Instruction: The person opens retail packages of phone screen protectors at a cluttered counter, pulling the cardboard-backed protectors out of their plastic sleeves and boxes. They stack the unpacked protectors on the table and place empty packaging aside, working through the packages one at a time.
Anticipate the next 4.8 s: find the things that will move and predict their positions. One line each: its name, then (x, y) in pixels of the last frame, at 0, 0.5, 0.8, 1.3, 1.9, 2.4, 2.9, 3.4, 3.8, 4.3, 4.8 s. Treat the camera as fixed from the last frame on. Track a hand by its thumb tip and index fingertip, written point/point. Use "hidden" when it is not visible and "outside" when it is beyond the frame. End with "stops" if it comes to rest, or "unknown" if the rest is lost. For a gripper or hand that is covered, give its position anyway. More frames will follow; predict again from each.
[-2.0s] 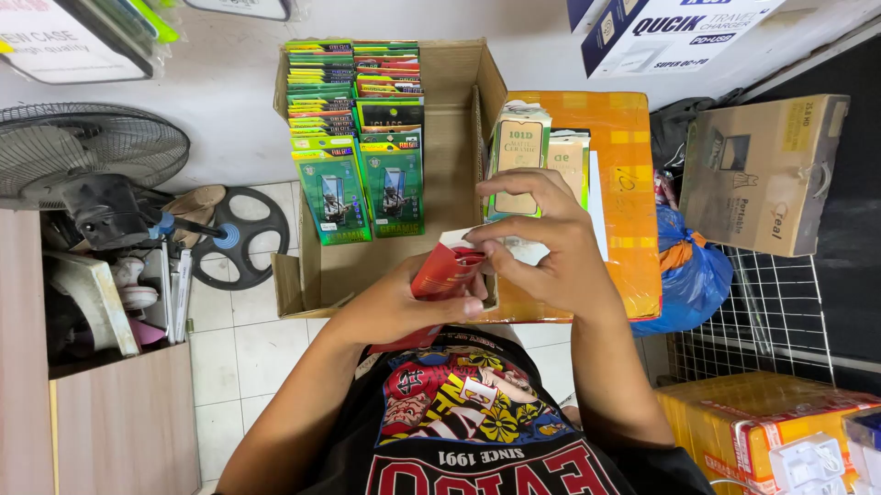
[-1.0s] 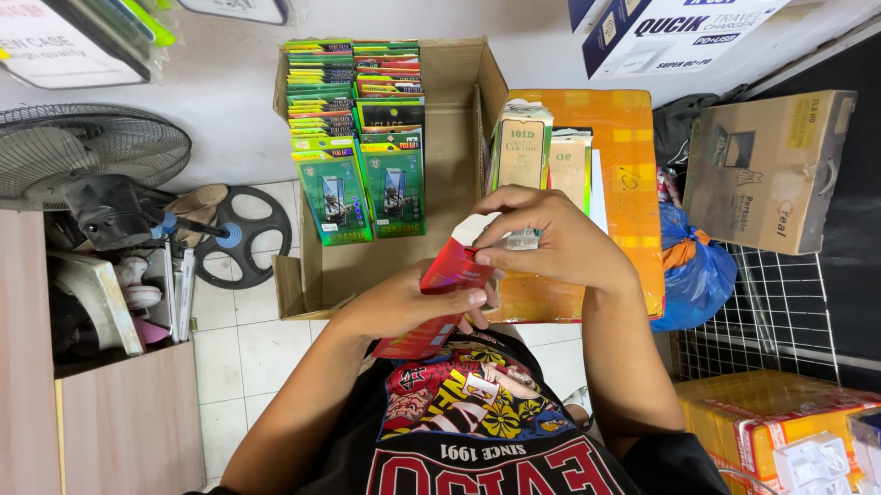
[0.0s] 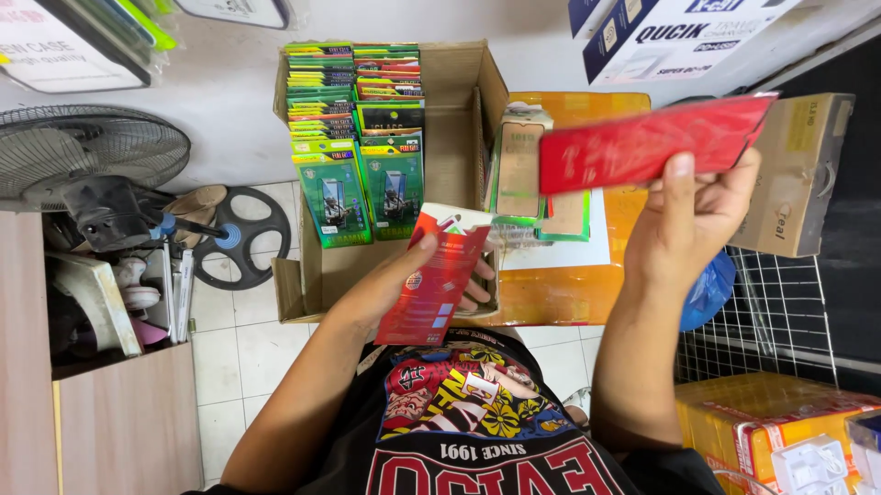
red screen protector box: (434, 278) (436, 270) (430, 240) (427, 226) (431, 218) (617, 188) (565, 199) hidden hidden hidden hidden
red-backed screen protector: (650, 143) (583, 237) (643, 239) (454, 278) (454, 275) (618, 200) (567, 207) stops
green holographic screen protector box: (395, 188) (395, 188) (395, 188) (395, 188) (395, 188) (395, 188) (398, 243) (436, 241) (381, 276) (416, 315) (427, 318)
left hand: (430, 235)/(479, 252) (392, 219)/(478, 240) (372, 276)/(456, 216) (375, 206)/(456, 181) (444, 236)/(460, 213) (371, 204)/(357, 174) (384, 203)/(383, 177) (427, 225)/(404, 179) (363, 234)/(445, 215) (403, 279)/(480, 258) (431, 277)/(505, 290)
right hand: (670, 161)/(695, 148) (602, 235)/(682, 209) (670, 242)/(727, 218) (487, 258)/(479, 215) (481, 229)/(522, 166) (631, 192)/(633, 194) (580, 195)/(608, 182) (443, 266)/(446, 241) (460, 280)/(463, 240) (479, 257)/(463, 242) (488, 266)/(488, 253)

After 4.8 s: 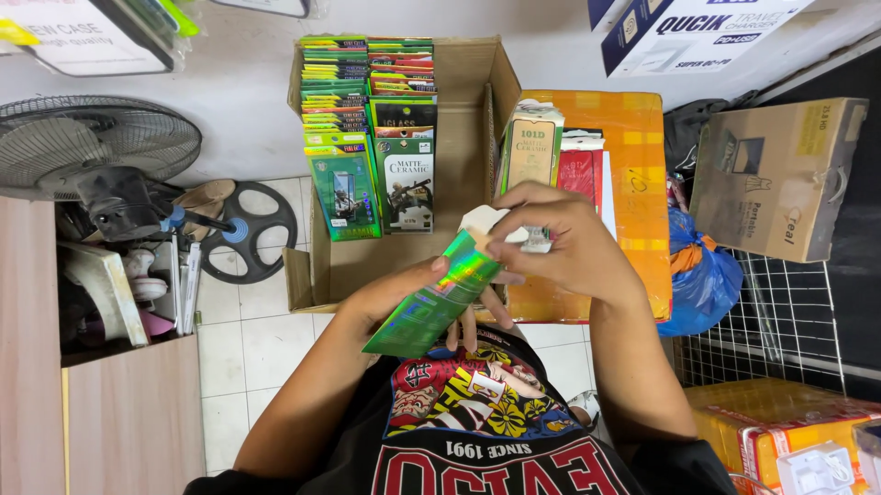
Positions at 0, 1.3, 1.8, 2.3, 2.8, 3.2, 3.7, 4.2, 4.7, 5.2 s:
green holographic screen protector box: (438, 293) (497, 202) (570, 235) (569, 235) (569, 235) (569, 235) hidden hidden hidden hidden
tan 101D screen protector: hidden (527, 188) (576, 187) (577, 187) (576, 175) stops
dark green Matte Ceramic box: (407, 182) (407, 182) (407, 182) (404, 256) (437, 254) (394, 218) (420, 258) (440, 271) (445, 284) (442, 284)
tan 9D screen protector: hidden hidden hidden hidden hidden hidden hidden (473, 224) (482, 231) (527, 200)
left hand: (439, 261)/(511, 279) (446, 213)/(438, 164) (396, 180)/(396, 143) (397, 229)/(399, 194) (426, 245)/(424, 225) (425, 214)/(423, 163) (384, 233)/(489, 255) (401, 238)/(504, 255) (432, 252)/(512, 276) (428, 247)/(512, 280)
right hand: (495, 254)/(495, 241) (537, 203)/(547, 203) (579, 196)/(595, 200) (577, 176)/(598, 161) (450, 277)/(450, 228) (442, 303)/(449, 238) (490, 259)/(488, 203) (530, 239)/(506, 209) (496, 251)/(500, 239) (574, 174)/(575, 166)

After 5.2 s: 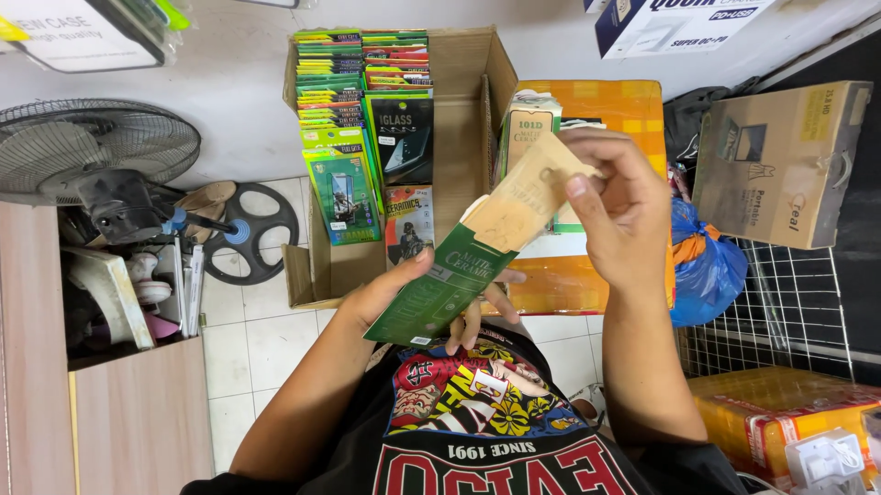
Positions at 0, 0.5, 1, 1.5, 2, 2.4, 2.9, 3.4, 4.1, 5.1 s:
dark green Matte Ceramic box: (440, 282) (456, 280) (448, 226) (459, 219) (438, 206) (427, 211) (431, 217) (427, 215) (441, 194) (465, 234)
tan 9D screen protector: (526, 195) (529, 199) (486, 264) (473, 244) (460, 226) (461, 224) (462, 230) (457, 229) (495, 247) (607, 138)
clear plastic sleeve: hidden hidden hidden (472, 239) (465, 227) (465, 224) (466, 227) (462, 229) (446, 254) (467, 260)
left hand: (427, 246)/(513, 277) (437, 240)/(524, 272) (429, 215)/(475, 218) (459, 225)/(474, 217) (447, 204)/(480, 189) (462, 215)/(465, 201) (433, 216)/(446, 204) (419, 206)/(428, 189) (431, 195)/(433, 180) (475, 240)/(452, 185)
right hand: (572, 168)/(574, 160) (570, 187)/(575, 162) (525, 230)/(529, 209) (528, 206)/(546, 184) (495, 248)/(492, 249) (497, 249)/(496, 236) (485, 264)/(502, 257) (500, 271)/(496, 260) (541, 284)/(547, 278) (551, 196)/(562, 171)

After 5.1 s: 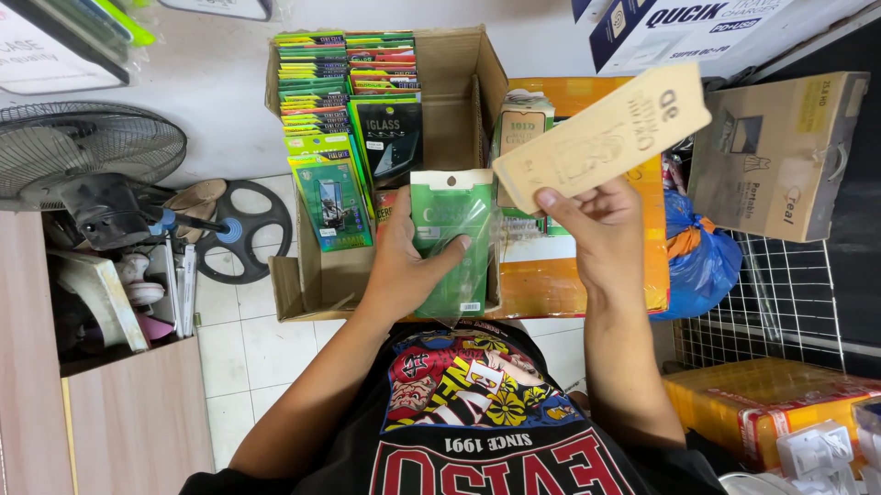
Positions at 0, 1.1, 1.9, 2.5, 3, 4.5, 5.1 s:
dark green Matte Ceramic box: (453, 242) (452, 242) (454, 243) (455, 245) (462, 262) (512, 264) (460, 268)
tan 9D screen protector: (603, 136) (579, 153) (594, 152) (579, 159) (539, 175) (483, 249) (500, 256)
clear plastic sleeve: (461, 261) (462, 272) (462, 273) (459, 279) (454, 289) hidden hidden
left hand: (469, 241)/(445, 185) (462, 229)/(442, 189) (466, 233)/(446, 191) (462, 226)/(444, 192) (468, 222)/(453, 192) (480, 206)/(479, 194) (451, 197)/(452, 186)
right hand: (546, 195)/(557, 170) (538, 210)/(543, 198) (548, 200)/(549, 195) (543, 208)/(544, 196) (518, 231)/(515, 211) (503, 231)/(515, 199) (510, 216)/(520, 185)

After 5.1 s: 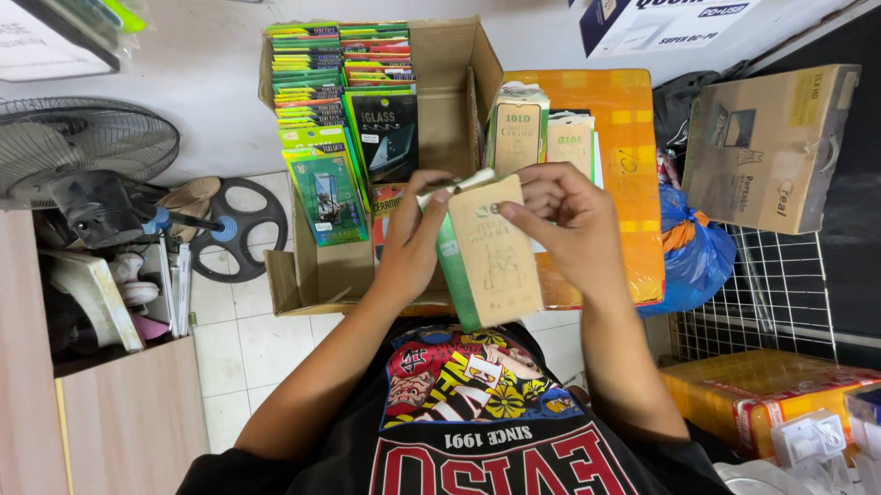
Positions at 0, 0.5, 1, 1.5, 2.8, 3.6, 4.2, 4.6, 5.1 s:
dark green Matte Ceramic box: (457, 264) (447, 247) (563, 178) (546, 174) hidden hidden hidden hidden hidden
tan 9D screen protector: (496, 250) (469, 222) (629, 158) (534, 171) (534, 171) (534, 171) (534, 171) hidden hidden
red Ceramic screen protector box: (385, 213) (385, 213) (385, 213) (398, 251) (386, 277) (400, 285) (432, 250) (506, 187) (560, 233)
pale pink screen protector: hidden hidden hidden hidden hidden (494, 203) (453, 250) (538, 188) (562, 179)
left hand: (447, 193)/(448, 182) (441, 199)/(439, 185) (375, 193)/(368, 176) (403, 226)/(397, 182) (373, 237)/(451, 238) (395, 248)/(469, 266) (454, 241)/(470, 232) (441, 212)/(426, 164) (361, 144)/(360, 102)
right hand: (507, 211)/(516, 180) (484, 222)/(495, 195) (601, 172)/(617, 169) (596, 166)/(620, 155) (458, 228)/(447, 205) (546, 184)/(547, 182) (494, 187)/(508, 162) (547, 198)/(556, 194) (569, 178)/(596, 162)

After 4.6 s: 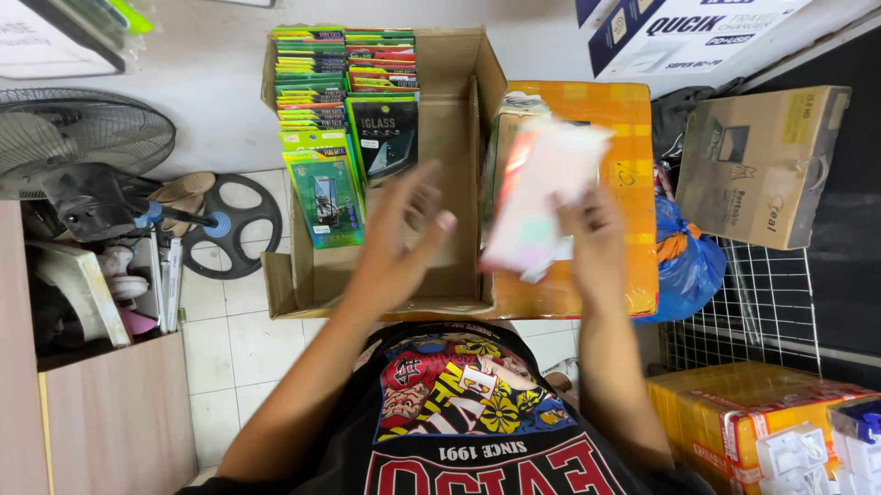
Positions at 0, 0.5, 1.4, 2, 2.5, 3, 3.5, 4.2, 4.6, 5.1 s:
red Ceramic screen protector box: (512, 193) (562, 240) (561, 248) hidden hidden hidden hidden hidden hidden hidden
pale pink screen protector: (545, 195) (567, 186) (574, 181) (574, 181) (574, 181) (574, 181) (574, 181) (574, 181) hidden hidden
black Glass screen protector box: (384, 138) (392, 149) (410, 237) (429, 292) (425, 300) (424, 311) (429, 292) (464, 276) (548, 273) (557, 226)
white screen protector: hidden hidden hidden hidden hidden hidden (479, 291) (474, 272) (567, 209) (572, 179)
left hand: (450, 216)/(436, 168) (369, 146)/(370, 104) (403, 223)/(442, 187) (417, 269)/(485, 274) (440, 272)/(493, 295) (455, 284)/(497, 303) (438, 241)/(480, 253) (474, 271)/(480, 245) (498, 244)/(488, 200) (441, 233)/(429, 215)
right hand: (553, 204)/(561, 201) (573, 186)/(600, 170) (442, 290)/(445, 236) (489, 250)/(479, 233) (487, 271)/(473, 262) (490, 276)/(479, 264) (526, 261)/(527, 250) (511, 264)/(524, 224) (589, 223)/(598, 209) (582, 188)/(602, 182)

